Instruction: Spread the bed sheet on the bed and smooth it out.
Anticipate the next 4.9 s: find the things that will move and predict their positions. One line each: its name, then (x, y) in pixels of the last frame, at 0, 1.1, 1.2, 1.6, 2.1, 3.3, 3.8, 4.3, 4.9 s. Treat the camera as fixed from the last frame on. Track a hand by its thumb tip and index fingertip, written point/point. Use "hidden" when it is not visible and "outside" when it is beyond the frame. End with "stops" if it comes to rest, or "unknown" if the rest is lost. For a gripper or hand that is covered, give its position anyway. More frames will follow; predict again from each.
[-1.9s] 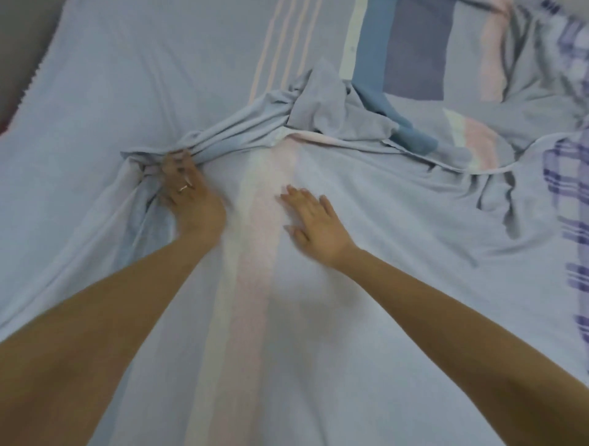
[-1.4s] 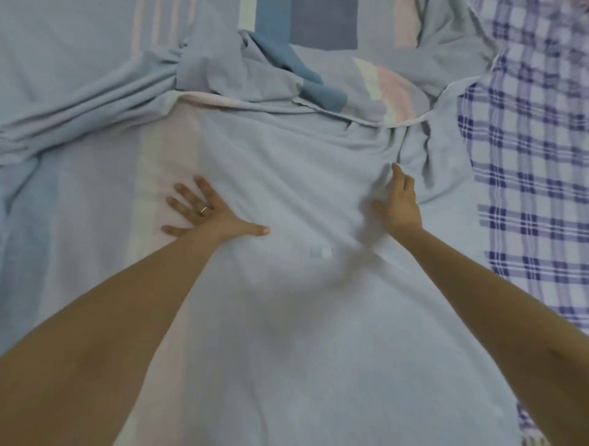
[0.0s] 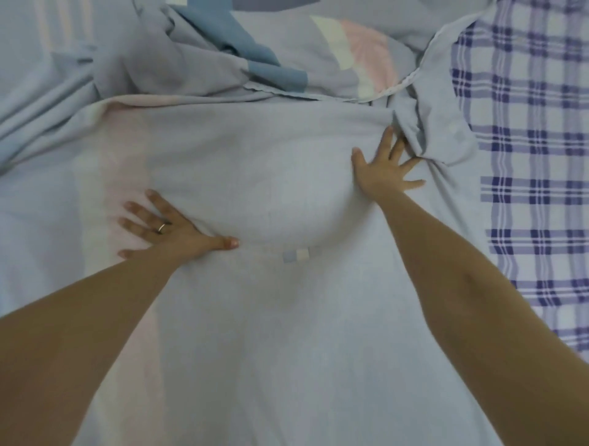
light blue striped bed sheet: (267, 211) (103, 251) (82, 258) (6, 278) outside (7, 293) outside outside outside
left hand: (245, 245)/(152, 190) outside outside outside outside outside outside outside outside
right hand: (362, 145)/(395, 128) outside outside/(5, 221) (5, 258)/(7, 225) (7, 259)/(8, 225) (8, 260)/(10, 226) outside outside outside

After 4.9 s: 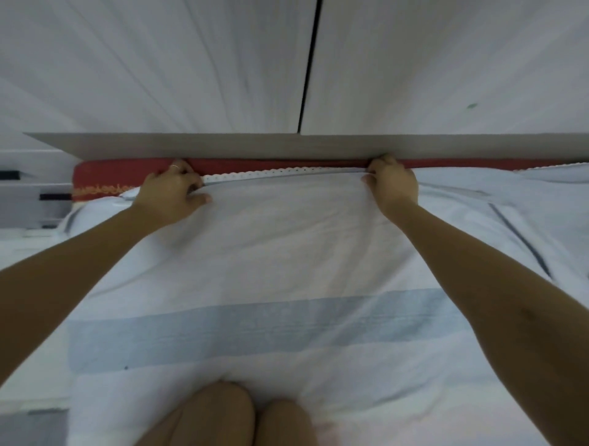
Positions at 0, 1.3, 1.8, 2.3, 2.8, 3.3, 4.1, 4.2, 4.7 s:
light blue striped bed sheet: (322, 303) (285, 296) (363, 318) (466, 283) (503, 301) (490, 286) (492, 287) (494, 285) (481, 285)
left hand: (205, 195)/(198, 185) (146, 181)/(131, 182) (344, 266)/(345, 218) (448, 242)/(444, 171) (457, 243)/(456, 167) (445, 239)/(449, 168) (500, 190)/(506, 173) (504, 169)/(519, 154) (496, 209)/(509, 193)
right hand: (368, 171)/(373, 169) (307, 205)/(291, 175) (382, 277)/(393, 244) (518, 238)/(523, 228) (516, 239)/(522, 229) (509, 239)/(507, 227) stops

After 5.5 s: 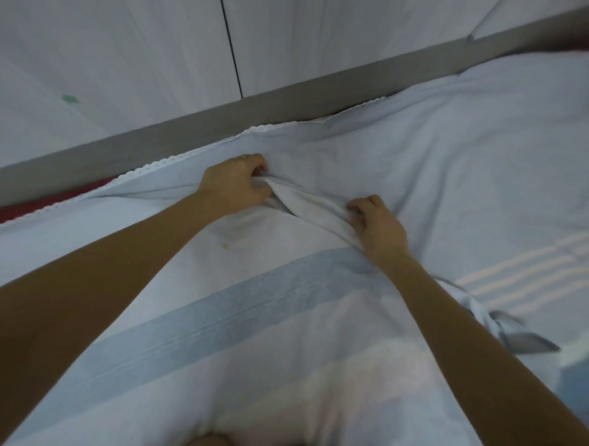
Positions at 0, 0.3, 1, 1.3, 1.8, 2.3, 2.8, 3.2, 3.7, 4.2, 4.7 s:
light blue striped bed sheet: (322, 276) (333, 274) (312, 273) (286, 280) (255, 292) (249, 295) (248, 294) (244, 294) (300, 286) (308, 273) (321, 254)
left hand: (269, 184)/(265, 170) (264, 177)/(264, 173) (255, 167)/(254, 140) (170, 187)/(181, 169) (132, 184)/(131, 182) (131, 185)/(136, 182) (142, 179)/(140, 178) (174, 191)/(141, 178) (228, 246)/(203, 214) (255, 242)/(202, 212) (273, 194)/(218, 155)
right hand: (351, 213)/(350, 205) (368, 206)/(369, 202) (349, 171)/(360, 135) (309, 148)/(309, 131) (286, 138)/(290, 130) (283, 135)/(286, 136) (275, 134)/(277, 134) (224, 229)/(222, 193) (361, 191)/(374, 164) (371, 160)/(367, 163) (365, 115)/(367, 122)

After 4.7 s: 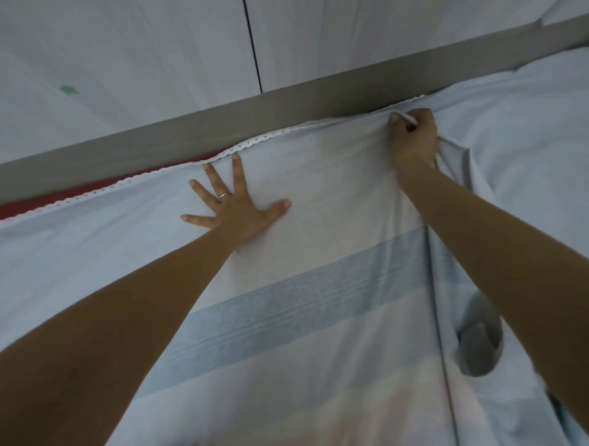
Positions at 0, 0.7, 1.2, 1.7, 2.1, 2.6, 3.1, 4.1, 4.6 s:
light blue striped bed sheet: (341, 267) (382, 274) (438, 310) (479, 292) (504, 266) (482, 260) (495, 255) (473, 248) (456, 256)
left hand: (291, 199)/(233, 155) (291, 200)/(235, 163) (416, 270)/(363, 185) (446, 247)/(361, 174) unknown
right hand: (400, 113)/(401, 121) (313, 372)/(292, 328) (515, 312)/(581, 253) outside (550, 122)/(583, 80) (499, 211)/(503, 206) (499, 186)/(496, 167) (489, 75)/(501, 69) (469, 143)/(487, 120)

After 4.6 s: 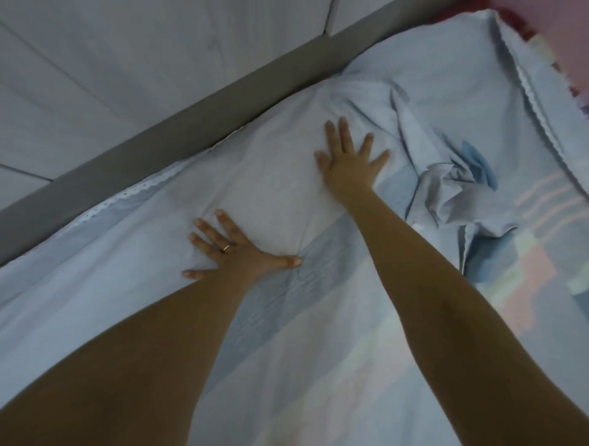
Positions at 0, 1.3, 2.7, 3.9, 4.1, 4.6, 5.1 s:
light blue striped bed sheet: (341, 257) (461, 375) (518, 355) (549, 421) (554, 406) (579, 406) (588, 407)
left hand: (310, 257)/(213, 209) (485, 338)/(533, 326) outside outside outside/(583, 297) outside/(586, 302) outside/(579, 298)
right hand: (320, 150)/(332, 122) (490, 383)/(516, 361) (489, 380)/(514, 358) outside outside outside outside

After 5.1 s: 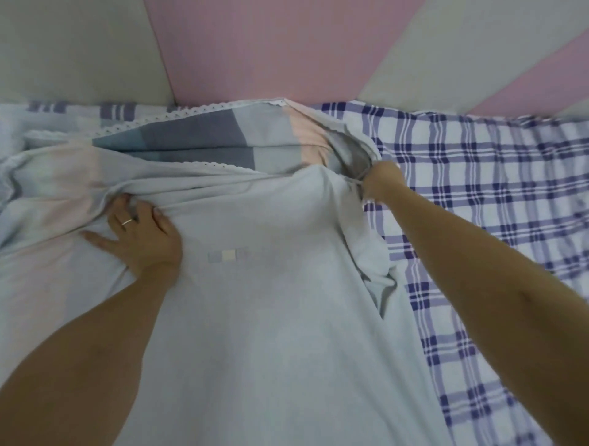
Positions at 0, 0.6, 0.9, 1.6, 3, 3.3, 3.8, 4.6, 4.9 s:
light blue striped bed sheet: (239, 276) (234, 273) (227, 270) (224, 264) outside outside outside outside outside
left hand: (152, 214)/(143, 217) (154, 211)/(151, 217) (152, 208)/(150, 214) (159, 211)/(152, 214) outside outside outside outside outside
right hand: (368, 183)/(375, 176) (306, 142)/(344, 115) (261, 207)/(279, 170) (253, 180)/(256, 150) (75, 286)/(100, 246) (75, 283)/(99, 245) (75, 285)/(101, 247) stops

